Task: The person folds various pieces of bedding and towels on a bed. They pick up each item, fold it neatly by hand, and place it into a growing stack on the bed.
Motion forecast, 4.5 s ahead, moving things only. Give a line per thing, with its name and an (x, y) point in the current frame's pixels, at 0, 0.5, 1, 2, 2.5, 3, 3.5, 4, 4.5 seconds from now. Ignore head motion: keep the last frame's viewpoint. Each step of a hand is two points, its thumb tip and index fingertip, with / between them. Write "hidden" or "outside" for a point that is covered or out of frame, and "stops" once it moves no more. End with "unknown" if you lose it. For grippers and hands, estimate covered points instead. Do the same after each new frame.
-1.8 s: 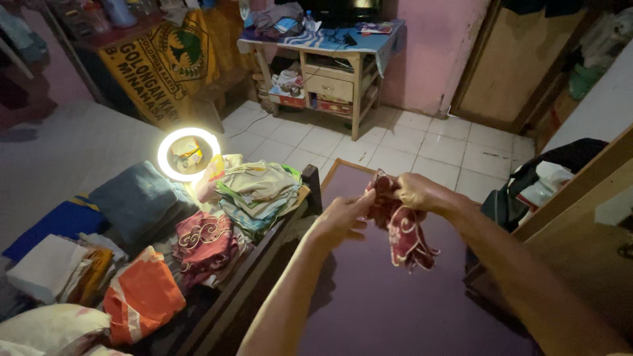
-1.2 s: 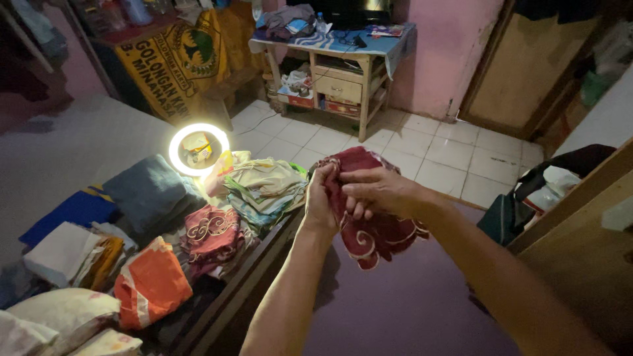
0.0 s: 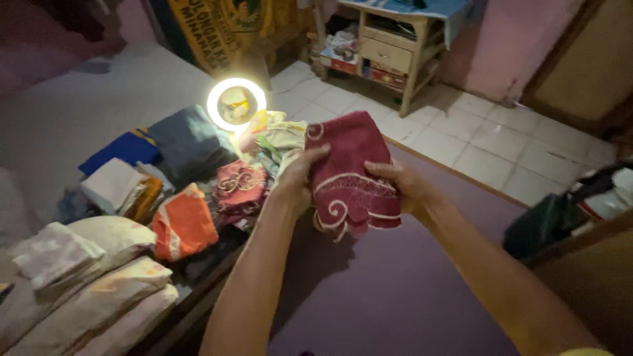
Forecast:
maroon embroidered cloth: (351, 176) (231, 195) (141, 218) (86, 162) (100, 178) (97, 178) (53, 254) (60, 246) (55, 248)
folded white floral cloth: (56, 254) (56, 254) (56, 254) (56, 254) (62, 265) (27, 262) outside (49, 305) (54, 310)
left hand: (328, 144)/(334, 146) (225, 181)/(225, 171) (148, 211)/(126, 198) (107, 240)/(61, 245) (89, 265)/(74, 246) (55, 279)/(28, 266) outside (98, 304)/(62, 285) (98, 310)/(69, 295)
right hand: (370, 165)/(355, 164) (259, 191)/(262, 190) (185, 208)/(177, 184) (130, 170)/(114, 153) (138, 182)/(124, 169) (136, 180)/(123, 167) (99, 251)/(77, 233) (105, 245)/(90, 229) (104, 247)/(90, 232)

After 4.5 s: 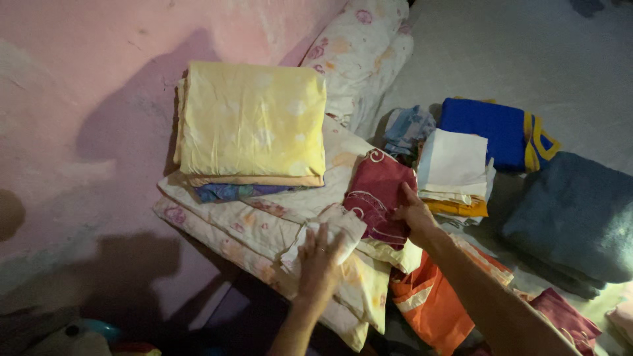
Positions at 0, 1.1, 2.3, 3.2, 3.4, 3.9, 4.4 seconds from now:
maroon embroidered cloth: (381, 198) (379, 198) (403, 218) stops
maroon embroidered cloth: (564, 324) (564, 324) outside outside outside hidden hidden
folded white floral cloth: (324, 240) (302, 242) (350, 256) stops
left hand: (335, 261)/(340, 229) (340, 229)/(299, 237) (605, 237)/(565, 208) outside outside outside unknown
right hand: (394, 214)/(402, 183) (396, 211)/(401, 181) outside outside outside unknown

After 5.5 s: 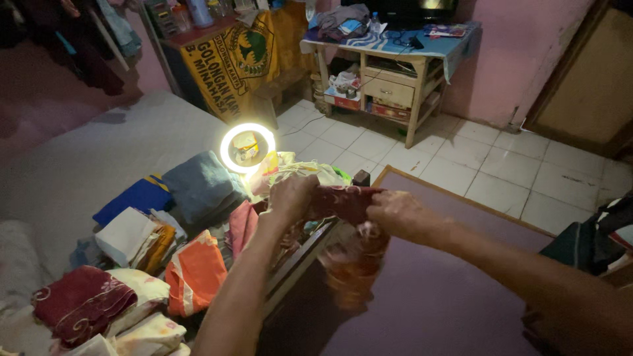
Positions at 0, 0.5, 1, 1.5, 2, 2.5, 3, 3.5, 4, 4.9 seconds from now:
maroon embroidered cloth: (346, 227) (344, 232) (345, 234) (357, 232) (341, 192) (341, 237) (237, 218) (134, 247) outside (32, 291)
left hand: (311, 190)/(313, 187) (319, 201)/(321, 201) (321, 199)/(321, 201) (336, 187)/(338, 196) (339, 180)/(343, 186) (321, 213)/(324, 203) (232, 208)/(228, 204) (143, 264)/(147, 254) (59, 310)/(31, 285) (87, 291)/(59, 295)
right hand: (380, 227)/(373, 217) (372, 207)/(367, 201) (368, 199)/(379, 194) (356, 193)/(365, 192) (347, 202)/(337, 201) (360, 231)/(352, 218) (297, 205)/(282, 225) (198, 228)/(199, 204) (84, 261)/(90, 250) (108, 293)/(107, 282)

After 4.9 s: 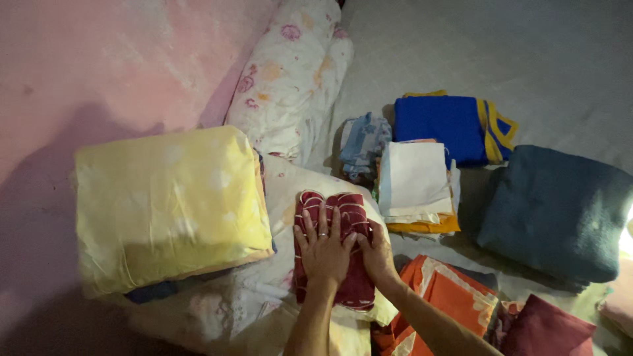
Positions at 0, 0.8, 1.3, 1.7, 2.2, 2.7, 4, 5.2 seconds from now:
maroon embroidered cloth: (334, 247) (361, 274) stops
plain dark pink cloth: (549, 329) (549, 329) outside outside outside outside outside outside
left hand: (355, 233)/(335, 207) (400, 230)/(385, 197) (506, 331)/(502, 302) (501, 339)/(498, 313) outside outside unknown
right hand: (360, 234)/(368, 219) (518, 302)/(518, 296) outside outside outside unknown

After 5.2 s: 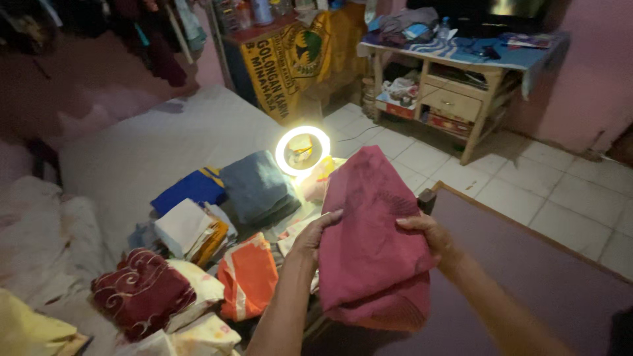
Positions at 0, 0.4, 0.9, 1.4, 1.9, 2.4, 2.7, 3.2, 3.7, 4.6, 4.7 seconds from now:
plain dark pink cloth: (374, 239) (364, 251) (356, 263) (340, 236) (260, 243) (244, 265) (229, 270) (238, 228) (326, 155) (332, 173) (333, 173)
left hand: (340, 212)/(353, 212) (335, 232)/(345, 226) (317, 223)/(320, 224) (305, 224)/(317, 239) (248, 242)/(261, 234) (225, 253)/(235, 243) (214, 246)/(215, 237) (219, 210)/(221, 209) (271, 171)/(272, 174) (297, 175)/(296, 180) (299, 176)/(299, 180)
right hand: (399, 222)/(381, 206) (388, 230)/(393, 204) (389, 242)/(386, 228) (348, 234)/(351, 227) (261, 275)/(258, 249) (248, 230)/(247, 242) (232, 239)/(229, 234) (247, 223)/(245, 220) (332, 156)/(325, 152) (326, 193)/(326, 179) (326, 195)/(327, 181)

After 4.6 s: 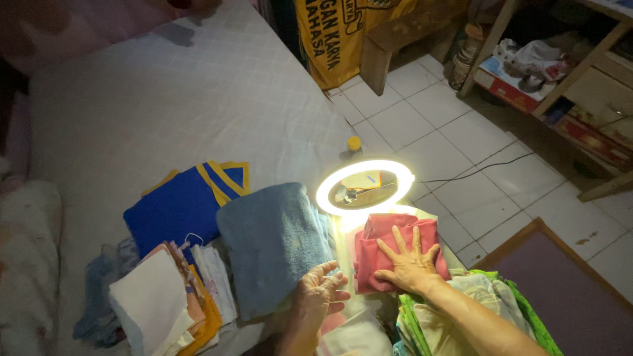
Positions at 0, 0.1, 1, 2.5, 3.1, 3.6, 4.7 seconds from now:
plain dark pink cloth: (398, 252) (399, 253) (391, 282) stops
cream printed cloth: (354, 338) (354, 338) (354, 338) outside outside outside outside
left hand: (338, 274)/(334, 263) (342, 276)/(339, 266) (324, 336)/(331, 308) outside outside outside unknown
right hand: (377, 275)/(379, 241) (377, 278)/(381, 243) (399, 328)/(400, 308) outside outside outside unknown

